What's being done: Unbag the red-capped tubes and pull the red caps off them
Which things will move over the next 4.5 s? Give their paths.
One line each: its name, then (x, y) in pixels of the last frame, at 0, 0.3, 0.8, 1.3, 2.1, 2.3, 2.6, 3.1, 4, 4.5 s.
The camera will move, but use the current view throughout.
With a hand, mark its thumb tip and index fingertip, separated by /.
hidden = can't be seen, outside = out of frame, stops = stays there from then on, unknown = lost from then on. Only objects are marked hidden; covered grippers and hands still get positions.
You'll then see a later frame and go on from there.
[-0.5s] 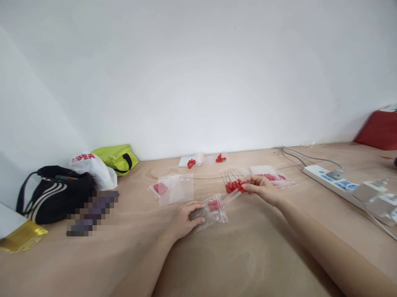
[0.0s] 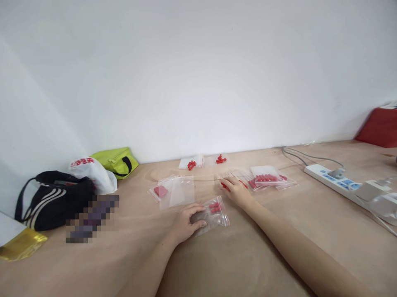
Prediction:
clear zip bag: (212, 216) (212, 216) (212, 215) (211, 217) (214, 220) (215, 219) (212, 218) (212, 220) (177, 198) (171, 195)
bunch of red-capped tubes: (213, 208) (213, 208) (213, 208) (212, 208) (218, 210) (221, 209) (232, 185) (229, 183) (232, 184) hidden
red-capped tube: hidden hidden (197, 177) (197, 177) (197, 177) (197, 177) (197, 177) (197, 177) (197, 177) (205, 185)
left hand: (205, 223)/(207, 211) (205, 224)/(207, 211) (206, 224)/(207, 211) (204, 217)/(206, 207) (208, 225)/(208, 207) (207, 225)/(207, 206) (206, 225)/(206, 206) (199, 210)/(202, 210) (172, 195)/(168, 188) (202, 179)/(201, 181)
right hand: (223, 187)/(219, 185) (222, 193)/(218, 191) (222, 193)/(219, 192) (224, 211)/(223, 210) (223, 213)/(226, 210) (226, 211)/(227, 209) (237, 183)/(237, 182) (233, 187)/(227, 185) (233, 186)/(233, 189) (228, 191)/(227, 194)

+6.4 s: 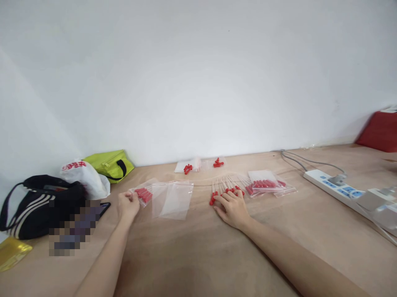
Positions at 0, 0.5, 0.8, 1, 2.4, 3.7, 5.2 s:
clear zip bag: (145, 193) (161, 198) (186, 210) (188, 216) (190, 215) (190, 214) (205, 226)
left hand: (136, 193)/(134, 192) (162, 201)/(161, 194) (208, 229)/(195, 208) (211, 243)/(209, 222) (207, 231)/(204, 228) (202, 222)/(206, 219) (201, 227)/(202, 210)
right hand: (216, 206)/(215, 200) (215, 201)/(215, 202) (217, 202)/(217, 201) (216, 202)/(218, 200) (212, 210)/(213, 212) (208, 216)/(208, 220) (224, 226)/(222, 230)

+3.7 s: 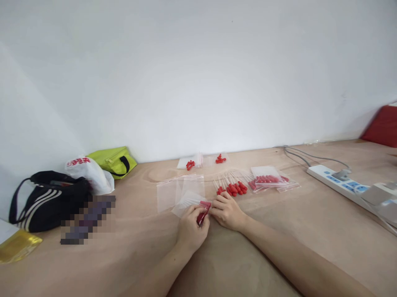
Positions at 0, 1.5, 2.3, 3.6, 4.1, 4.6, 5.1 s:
clear zip bag: (194, 208) (208, 219) (210, 218) (209, 218) (210, 217) (196, 211) (187, 208)
bunch of red-capped tubes: hidden hidden hidden (216, 212) (218, 210) (225, 203) (229, 179)
bunch of red-capped tubes: hidden hidden hidden hidden hidden (200, 214) (191, 210)
left hand: (205, 216)/(208, 213) (205, 220)/(204, 204) (208, 223)/(209, 212) (207, 224)/(209, 212) (207, 224)/(208, 212) (193, 216)/(193, 207) (184, 212)/(183, 203)
right hand: (211, 210)/(211, 214) (227, 220)/(225, 223) (224, 216)/(215, 211) (223, 214)/(223, 213) (220, 213)/(217, 212) (226, 206)/(225, 206) (234, 181)/(229, 179)

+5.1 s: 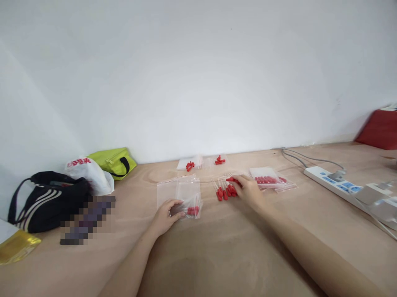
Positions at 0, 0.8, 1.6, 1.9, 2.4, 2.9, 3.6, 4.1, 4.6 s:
clear zip bag: (187, 208) (186, 209) (190, 215) (190, 215) (190, 215) (184, 199) (159, 200) stops
bunch of red-capped tubes: (228, 180) (223, 190) (224, 192) (224, 192) (224, 192) (224, 192) (224, 192) hidden hidden
bunch of red-capped tubes: (191, 210) (191, 211) (194, 214) (196, 214) (203, 211) (224, 218) (224, 209) (232, 186) (226, 188)
red-capped tube: hidden (200, 186) (200, 186) (200, 186) (200, 186) (200, 186) (200, 186) (212, 195) hidden
left hand: (184, 213)/(183, 204) (185, 214)/(184, 204) (189, 222)/(192, 205) (189, 224)/(192, 205) (188, 225)/(192, 205) (181, 214)/(182, 203) (194, 193)/(194, 189) (212, 198)/(213, 193) (227, 200)/(222, 183)
right hand: (233, 181)/(229, 180) (219, 198)/(220, 191) (201, 216)/(196, 213) (200, 220)/(199, 218) (206, 216)/(204, 212) (227, 223)/(224, 219) (226, 213)/(223, 213) (230, 186)/(229, 187) (223, 187)/(223, 187)

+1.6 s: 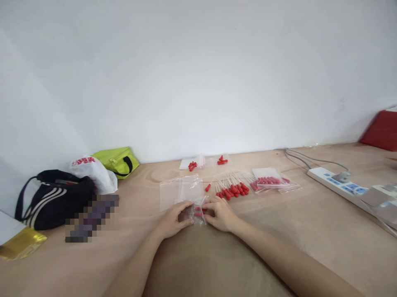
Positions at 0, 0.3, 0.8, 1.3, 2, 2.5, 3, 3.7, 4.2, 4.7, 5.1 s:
clear zip bag: (191, 190) (191, 190) (191, 190) (191, 190) (191, 190) (191, 190) (191, 190) (191, 190) (191, 190) (181, 186) (173, 188)
clear zip bag: (194, 214) (193, 214) (194, 214) (187, 199) (163, 199) (163, 199) (163, 199) (163, 199) (163, 199) (160, 199) (153, 201)
bunch of red-capped tubes: (197, 213) (199, 213) (206, 211) (227, 217) (227, 208) (235, 186) (229, 188) stops
red-capped tube: (208, 186) (208, 186) (208, 186) (208, 186) (208, 186) (218, 194) hidden hidden hidden hidden hidden
left hand: (192, 221)/(195, 204) (192, 223)/(195, 204) (192, 224)/(195, 205) (185, 213)/(185, 202) (197, 192)/(196, 188) (215, 198)/(215, 192) (229, 200)/(225, 183) (225, 200)/(223, 185) (224, 200)/(216, 181) (194, 200)/(193, 191) (187, 199)/(184, 190)
right hand: (205, 216)/(199, 212) (203, 219)/(203, 218) (209, 216)/(207, 212) (230, 223)/(227, 218) (230, 212)/(226, 213) (233, 186)/(232, 187) (226, 187)/(226, 187) (231, 186)/(230, 189) (235, 191)/(234, 191) (244, 199)/(241, 198) (264, 179)/(275, 176)

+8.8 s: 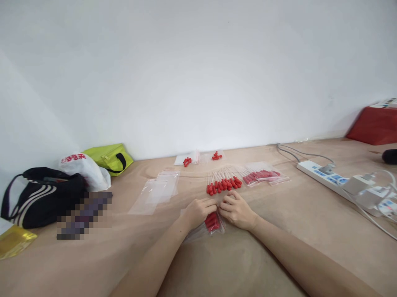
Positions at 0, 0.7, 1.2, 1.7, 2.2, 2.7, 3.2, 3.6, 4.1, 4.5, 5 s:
bunch of red-capped tubes: (211, 224) (211, 226) (212, 225) (212, 221) (211, 220) (216, 221) (225, 221) (247, 209) (211, 199) (194, 190) hidden
left hand: (214, 209)/(215, 215) (208, 213)/(212, 199) (209, 237)/(211, 209) (207, 232)/(209, 212) (207, 231)/(210, 212) (207, 232)/(209, 212) (207, 232)/(209, 212) (207, 232)/(208, 212) (212, 197)/(214, 198) (197, 182)/(197, 185) unknown
right hand: (218, 210)/(218, 215) (224, 213)/(221, 215) (218, 213)/(217, 215) (220, 234)/(217, 212) (217, 235)/(217, 221) (220, 234)/(221, 221) (227, 231)/(225, 223) (250, 215)/(249, 212) (215, 203)/(218, 202) (226, 199)/(230, 206) (226, 214)/(224, 216)

